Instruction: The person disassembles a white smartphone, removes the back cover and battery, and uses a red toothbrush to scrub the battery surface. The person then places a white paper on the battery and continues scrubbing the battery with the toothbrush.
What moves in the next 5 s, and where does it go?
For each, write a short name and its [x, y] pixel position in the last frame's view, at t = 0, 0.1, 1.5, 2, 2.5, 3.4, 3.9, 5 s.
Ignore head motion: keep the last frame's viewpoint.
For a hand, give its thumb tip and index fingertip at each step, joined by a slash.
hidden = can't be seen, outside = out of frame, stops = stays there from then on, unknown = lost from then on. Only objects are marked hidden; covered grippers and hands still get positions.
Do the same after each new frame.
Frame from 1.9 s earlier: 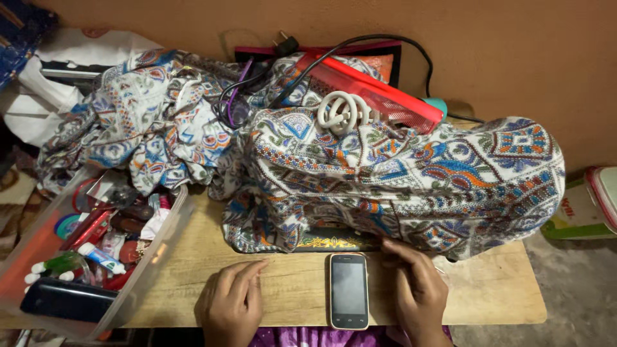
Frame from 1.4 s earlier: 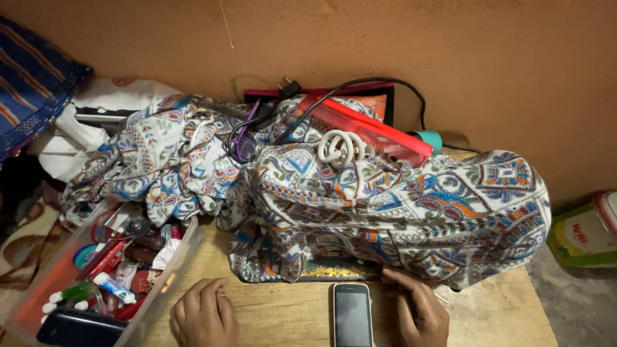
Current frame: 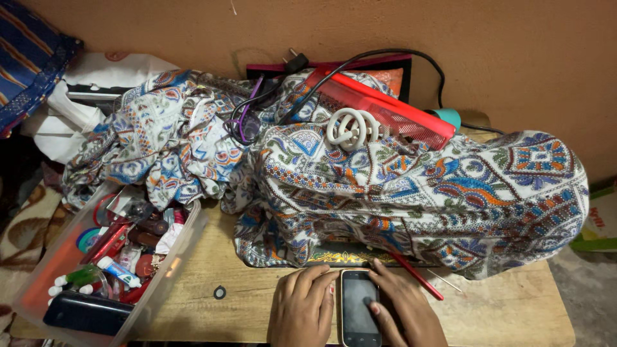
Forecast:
smartphone body with display and circuit board: [360, 308] [360, 308] [349, 287] [360, 279] [360, 282] [354, 280] stops
left hand: [329, 291]/[333, 272] [329, 291]/[333, 272] [330, 284]/[327, 276] [346, 285]/[330, 244] [355, 291]/[340, 248] [357, 299]/[335, 240] [356, 300]/[335, 240] [365, 306]/[337, 241]
right hand: [375, 307]/[376, 276] [376, 313]/[380, 280] [345, 331]/[376, 267] [371, 305]/[383, 277] [374, 308]/[378, 282] [368, 309]/[370, 284] stops

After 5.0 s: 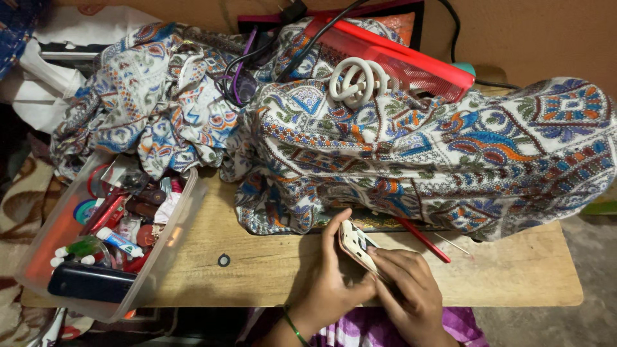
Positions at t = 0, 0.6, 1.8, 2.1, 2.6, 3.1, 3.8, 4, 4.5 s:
smartphone body with display and circuit board: [360, 251] [346, 249] [346, 239] [344, 240] [344, 243] [350, 246] stops
white phone back housing: [362, 248] [349, 246] [349, 237] [346, 237] [346, 241] [353, 244] stops
left hand: [373, 277]/[343, 211] [359, 277]/[325, 205] [369, 273]/[310, 203] [368, 274]/[311, 202] [368, 280]/[312, 207] [369, 283]/[324, 214] [368, 287]/[327, 205] stops
right hand: [374, 277]/[375, 251] [370, 290]/[368, 265] [378, 280]/[373, 257] [377, 281]/[372, 259] [370, 286]/[371, 262] [366, 291]/[370, 261] [368, 292]/[369, 263] [364, 294]/[370, 264] [361, 291]/[372, 264]

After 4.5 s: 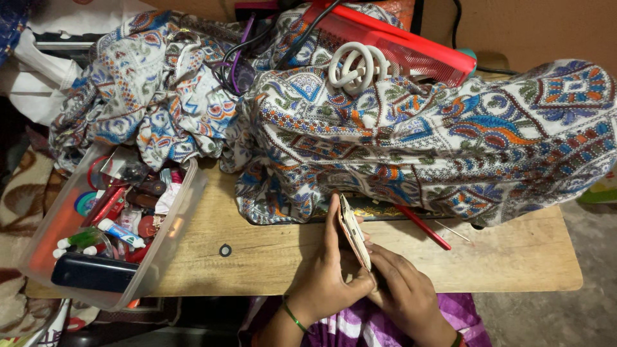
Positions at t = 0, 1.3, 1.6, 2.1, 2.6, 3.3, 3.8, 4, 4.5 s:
smartphone body with display and circuit board: [353, 234] [341, 230] [342, 233] [337, 239] [330, 236] [332, 236] stops
white phone back housing: [356, 232] [357, 231] [378, 225] [383, 237] [378, 231] [393, 230] [427, 255] [432, 254] [435, 256]
left hand: [369, 278]/[330, 197] [355, 264]/[327, 194] [343, 256]/[328, 192] [339, 248]/[332, 198] [330, 242]/[332, 212] [328, 238]/[337, 210] [305, 225]/[334, 204] [301, 223]/[336, 203] [301, 222]/[340, 202]
right hand: [362, 281]/[372, 253] [365, 271]/[375, 252] [388, 266]/[390, 242] [411, 252]/[401, 243] [412, 248]/[399, 235] [427, 250]/[420, 229] [467, 264]/[469, 240] [472, 264]/[480, 244] [478, 266]/[482, 242]

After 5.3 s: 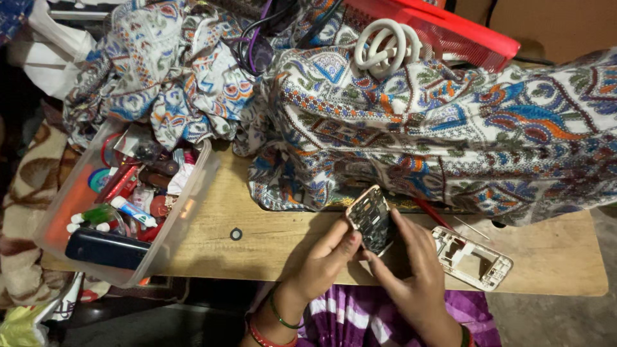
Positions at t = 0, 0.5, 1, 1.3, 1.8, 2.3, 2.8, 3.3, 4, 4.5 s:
smartphone body with display and circuit board: [371, 221] [367, 227] [364, 230] [362, 230] [362, 230] [363, 232] [366, 234] [384, 244] [424, 230] [426, 225]
left hand: [355, 235]/[369, 216] [363, 242]/[348, 185] [363, 244]/[348, 190] [362, 245]/[347, 190] [363, 245]/[346, 190] [364, 247]/[347, 191] [368, 252]/[346, 195] [375, 263]/[355, 208] [350, 229]/[342, 189] [342, 224]/[336, 185]
right hand: [366, 256]/[395, 210] [381, 263]/[384, 227] [383, 263]/[380, 230] [383, 264]/[380, 231] [382, 263]/[378, 230] [386, 263]/[379, 234] [389, 261]/[381, 233] [373, 273]/[391, 224] [414, 244]/[411, 230] [425, 236]/[417, 216]

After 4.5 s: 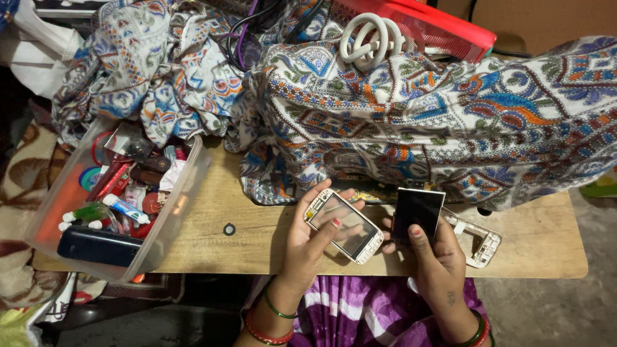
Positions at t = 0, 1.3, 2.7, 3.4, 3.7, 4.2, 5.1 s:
smartphone body with display and circuit board: [417, 217] [395, 233] [382, 228] [390, 228] [376, 221] [383, 226] [382, 234]
white phone front frame with glass: [344, 227] [251, 210] stops
left hand: [335, 217]/[329, 179] [337, 216]/[341, 202] [344, 223]/[346, 213] [344, 221]/[346, 210] [336, 215]/[336, 203] [345, 221]/[346, 209] [344, 222]/[346, 214]
right hand: [416, 227]/[409, 209] [417, 231]/[395, 222] [369, 249]/[396, 207] [380, 248]/[406, 212] [384, 243]/[405, 211] [371, 241]/[402, 206] [369, 244]/[402, 223]

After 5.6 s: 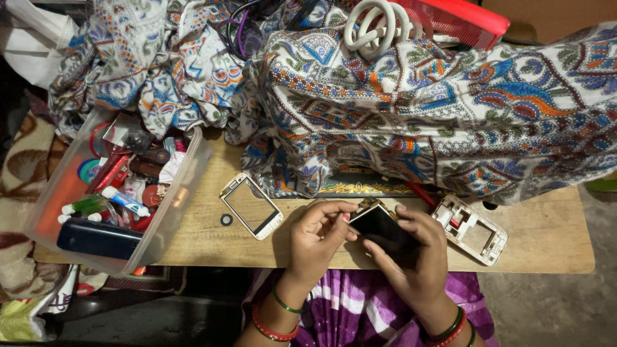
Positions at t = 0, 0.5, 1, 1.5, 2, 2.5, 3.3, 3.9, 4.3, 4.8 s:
smartphone body with display and circuit board: [384, 232] [382, 232] [385, 229] [391, 237] [420, 224] [413, 244] [386, 256] [398, 253] [401, 248] [403, 246]
white rectangular sheet: hidden hidden hidden [410, 226] [422, 215] [405, 209] [370, 223] [334, 188] [338, 190] [324, 189]
left hand: [346, 218]/[351, 209] [344, 216]/[353, 209] [345, 216]/[352, 212] [345, 212]/[349, 200] [402, 275]/[401, 250] [381, 234]/[368, 186] [371, 226]/[372, 196] [334, 198]/[346, 201] [340, 199]/[347, 200] [321, 198]/[320, 182]
right hand: [369, 244]/[405, 223] [369, 243]/[401, 222] [374, 246]/[410, 217] [409, 241]/[434, 205] [438, 218]/[433, 195] [427, 203]/[388, 197] [392, 232]/[382, 208] [406, 232]/[376, 212] [407, 226]/[381, 211] [411, 224]/[384, 207]

